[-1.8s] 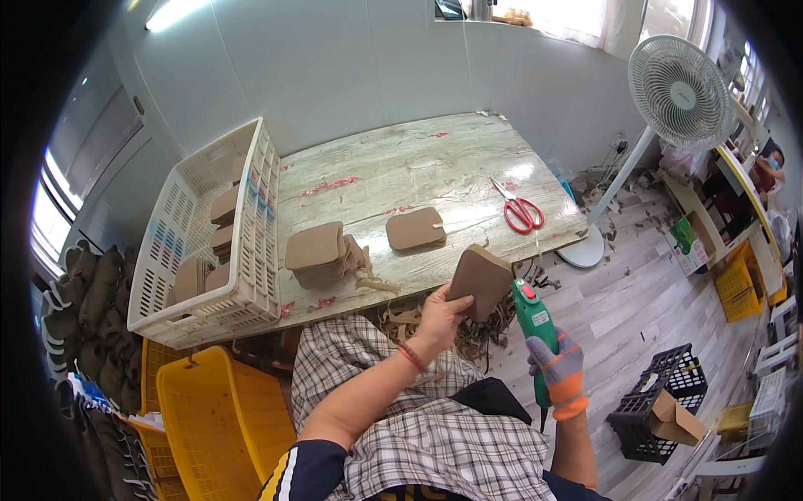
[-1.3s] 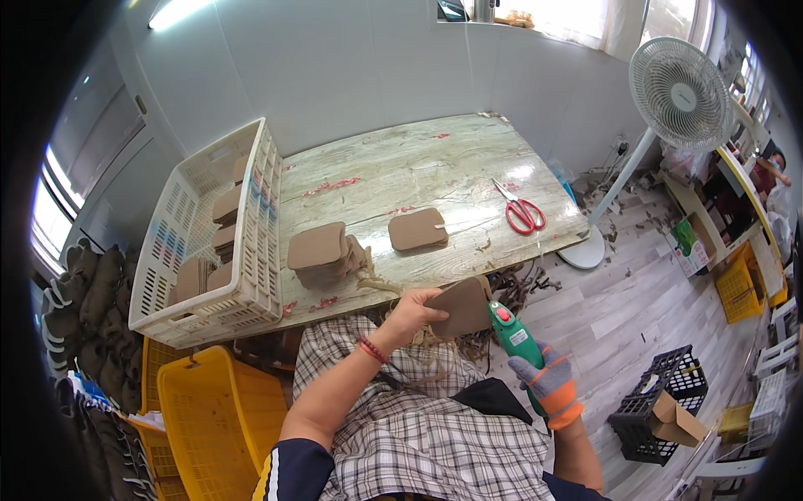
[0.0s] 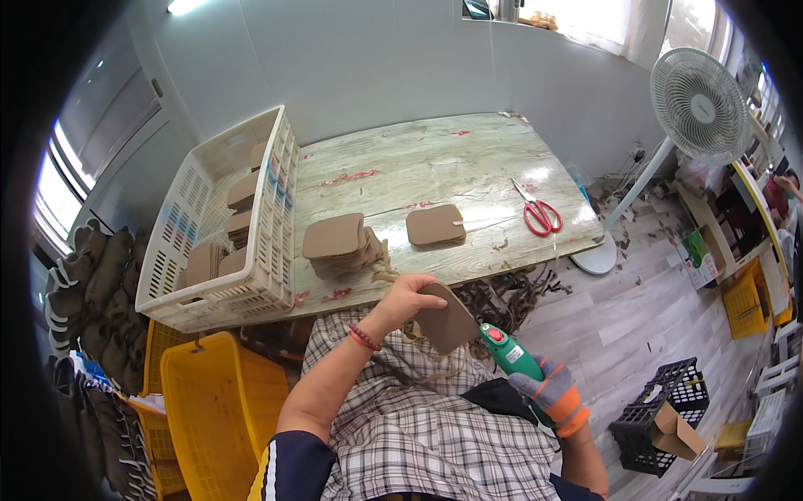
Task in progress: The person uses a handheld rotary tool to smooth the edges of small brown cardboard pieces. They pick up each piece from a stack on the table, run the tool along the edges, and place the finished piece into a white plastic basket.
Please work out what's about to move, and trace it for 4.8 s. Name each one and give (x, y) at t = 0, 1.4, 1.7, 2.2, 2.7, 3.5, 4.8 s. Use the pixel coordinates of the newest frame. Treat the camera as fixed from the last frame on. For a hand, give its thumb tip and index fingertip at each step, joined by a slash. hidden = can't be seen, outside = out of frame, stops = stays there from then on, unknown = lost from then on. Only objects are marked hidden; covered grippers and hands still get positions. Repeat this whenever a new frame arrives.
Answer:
green electric trimming tool: (513, 358) (520, 335) (512, 335) (508, 331) (522, 316) (545, 308) (515, 347)
brown rounded cardboard piece: (445, 318) (330, 231) stops
brown rounded cardboard piece: (435, 224) (435, 224) (437, 224) (435, 244) (462, 235) (499, 273) (443, 312)
left hand: (444, 303)/(446, 297) (356, 216)/(360, 195) (421, 234)/(419, 210) (434, 260)/(424, 250) (460, 251)/(458, 242) (492, 290)/(491, 277) (430, 302)/(434, 291)
right hand: (512, 379)/(517, 367) (518, 354)/(521, 348) (511, 359)/(515, 354) (505, 351)/(511, 349) (513, 340)/(523, 331) (536, 326)/(543, 321) (516, 368)/(519, 364)

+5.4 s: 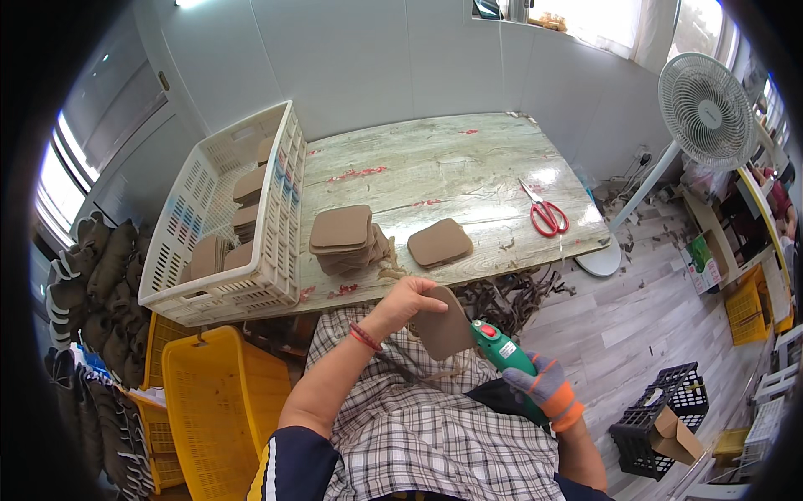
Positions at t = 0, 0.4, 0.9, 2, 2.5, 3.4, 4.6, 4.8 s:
green electric trimming tool: (504, 352) (497, 347) (512, 336) (524, 321) (531, 316) (540, 337) (515, 352) (510, 354)
brown rounded cardboard piece: (443, 324) (447, 346) (341, 227) stops
brown rounded cardboard piece: (439, 242) (439, 242) (439, 242) (458, 235) (486, 258) (480, 285) (444, 313) (445, 320)
left hand: (445, 307)/(448, 300) (454, 333)/(458, 325) (320, 215)/(313, 194) (460, 252)/(455, 238) (485, 274)/(486, 264) (468, 295)/(475, 281) (440, 298)/(440, 289) (445, 307)/(446, 299)
right hand: (505, 375)/(509, 368) (499, 368)/(502, 360) (512, 358)/(516, 355) (518, 342)/(525, 337) (523, 339)/(531, 331) (536, 359)/(542, 349) (518, 375)/(519, 368) (513, 376)/(515, 370)

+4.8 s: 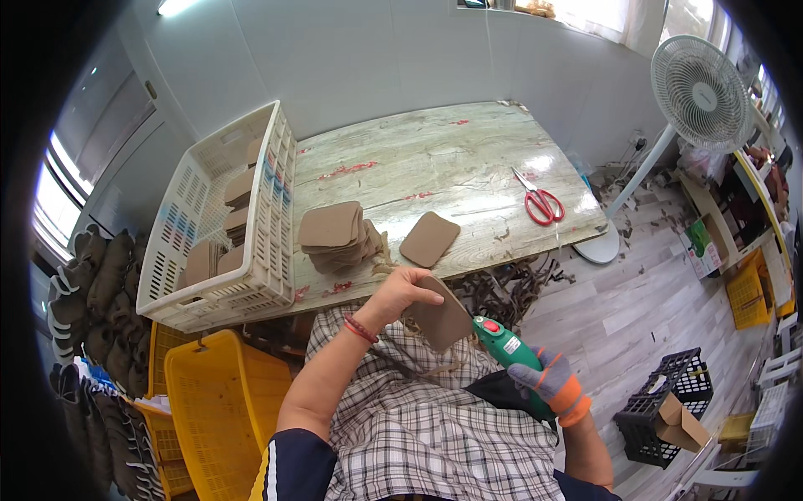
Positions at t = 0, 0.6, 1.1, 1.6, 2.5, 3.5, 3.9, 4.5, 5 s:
green electric trimming tool: (508, 347) (500, 344) (516, 323) (517, 327) (527, 313) (548, 320) (530, 335) (521, 338) (508, 348)
brown rounded cardboard piece: (440, 314) (449, 341) (321, 216) (326, 222) stops
brown rounded cardboard piece: (429, 239) (429, 239) (429, 239) (431, 236) (470, 240) (488, 275) (474, 299) (449, 301) (439, 311)
left hand: (440, 301)/(441, 292) (457, 332)/(461, 321) (307, 206)/(304, 195) (429, 248)/(412, 237) (473, 255)/(469, 243) (478, 290)/(482, 272) (463, 310)/(474, 292) (440, 289)/(438, 279) (439, 298)/(441, 289)
right hand: (512, 370)/(514, 363) (501, 368)/(505, 358) (519, 343)/(521, 341) (515, 347)/(521, 344) (520, 336)/(528, 328) (543, 343)/(548, 334) (525, 359)/(536, 346) (522, 362)/(523, 355) (512, 370)/(514, 364)

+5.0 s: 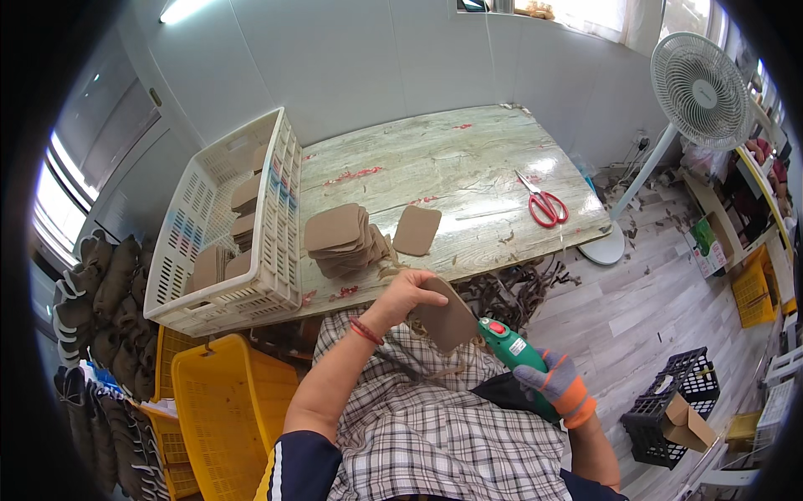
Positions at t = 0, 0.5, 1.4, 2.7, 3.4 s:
green electric trimming tool: (513, 349) (509, 346) (523, 330) (525, 319) (542, 307)
brown rounded cardboard piece: (444, 314) (457, 336) (327, 220) stops
brown rounded cardboard piece: (417, 230) (417, 230) (417, 230) (461, 244) (496, 276)
left hand: (444, 301)/(446, 292) (463, 326)/(465, 317) (358, 220)/(354, 194) (464, 259)/(460, 248) (497, 291)/(495, 275)
right hand: (517, 371)/(520, 366) (509, 372)/(514, 362) (522, 352)/(526, 350) (518, 343)/(528, 336) (533, 329)/(541, 320)

